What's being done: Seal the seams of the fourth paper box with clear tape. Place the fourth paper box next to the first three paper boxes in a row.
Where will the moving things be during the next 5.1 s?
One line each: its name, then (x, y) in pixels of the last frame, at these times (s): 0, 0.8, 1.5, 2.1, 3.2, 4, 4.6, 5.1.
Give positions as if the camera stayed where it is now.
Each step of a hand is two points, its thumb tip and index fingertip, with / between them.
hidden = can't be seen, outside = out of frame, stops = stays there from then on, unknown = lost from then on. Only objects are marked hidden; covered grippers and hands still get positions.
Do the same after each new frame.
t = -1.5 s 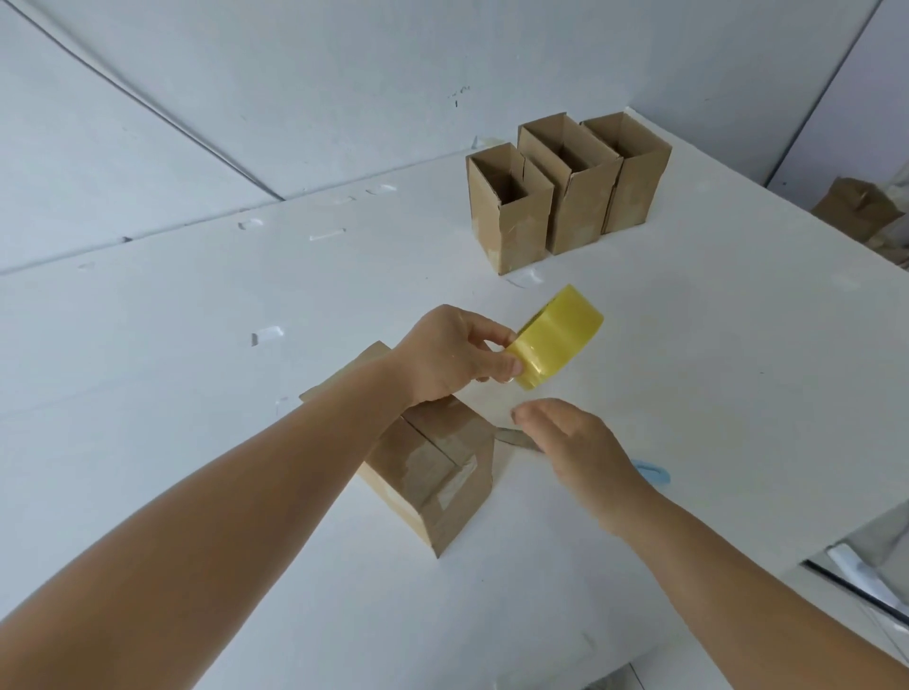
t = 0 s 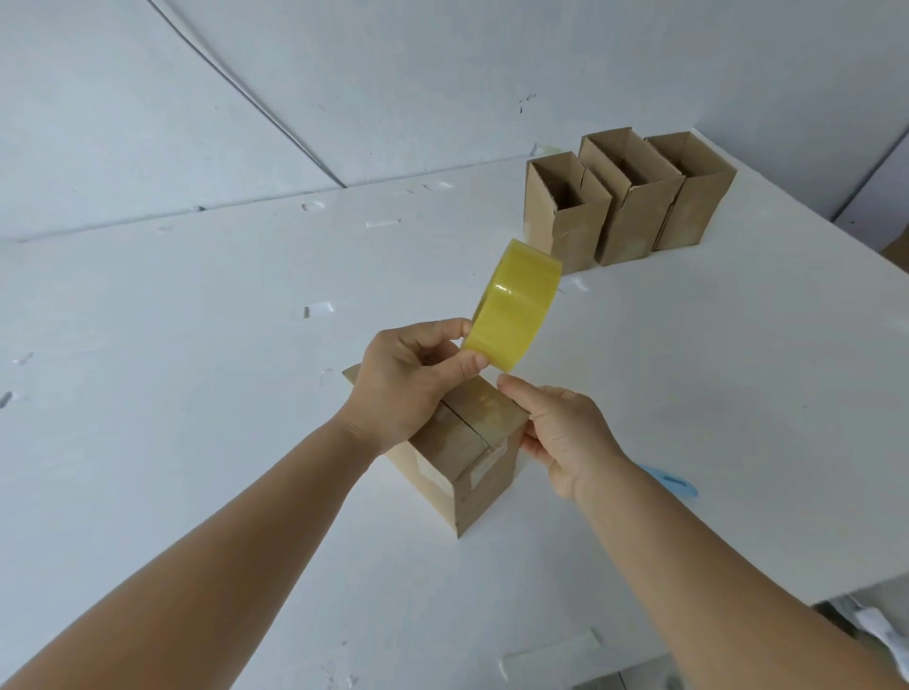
brown cardboard box: (457, 444) (463, 452) (463, 452) (463, 452) (446, 444) (433, 390) (470, 225) (527, 197)
yellowish roll of clear tape: (513, 304) (502, 289) (560, 288) (558, 334) (617, 396) stops
left hand: (485, 353)/(488, 333) (483, 336)/(487, 317) (529, 322)/(545, 312) (495, 381)/(477, 354) (407, 393)/(345, 360) (399, 369)/(408, 353) (448, 308)/(423, 249) (503, 271)/(491, 221)
right hand: (491, 380)/(505, 401) (537, 370)/(510, 372) (539, 308)/(541, 329) (551, 341)/(569, 363) (500, 403)/(474, 383) (457, 351)/(439, 325) (489, 299)/(518, 241) (555, 247)/(563, 219)

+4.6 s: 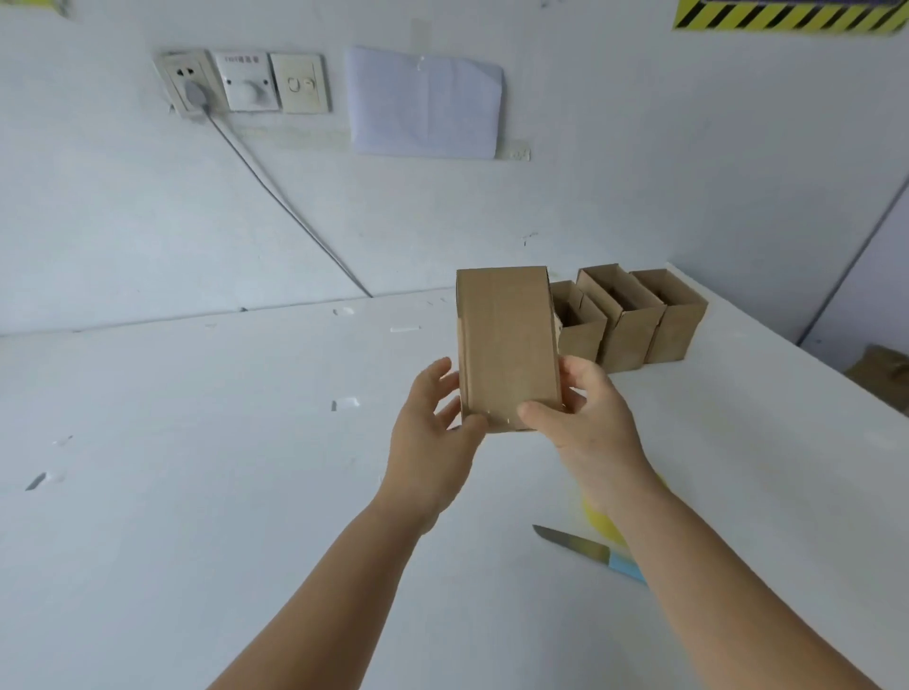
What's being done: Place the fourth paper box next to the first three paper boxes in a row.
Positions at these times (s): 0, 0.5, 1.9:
brown cardboard box: (507, 349) (541, 322) (518, 334)
left hand: (485, 411)/(465, 362) (521, 379)/(510, 338) (504, 383)/(493, 374)
right hand: (518, 404)/(541, 359) (564, 361)/(570, 339) (538, 390)/(547, 360)

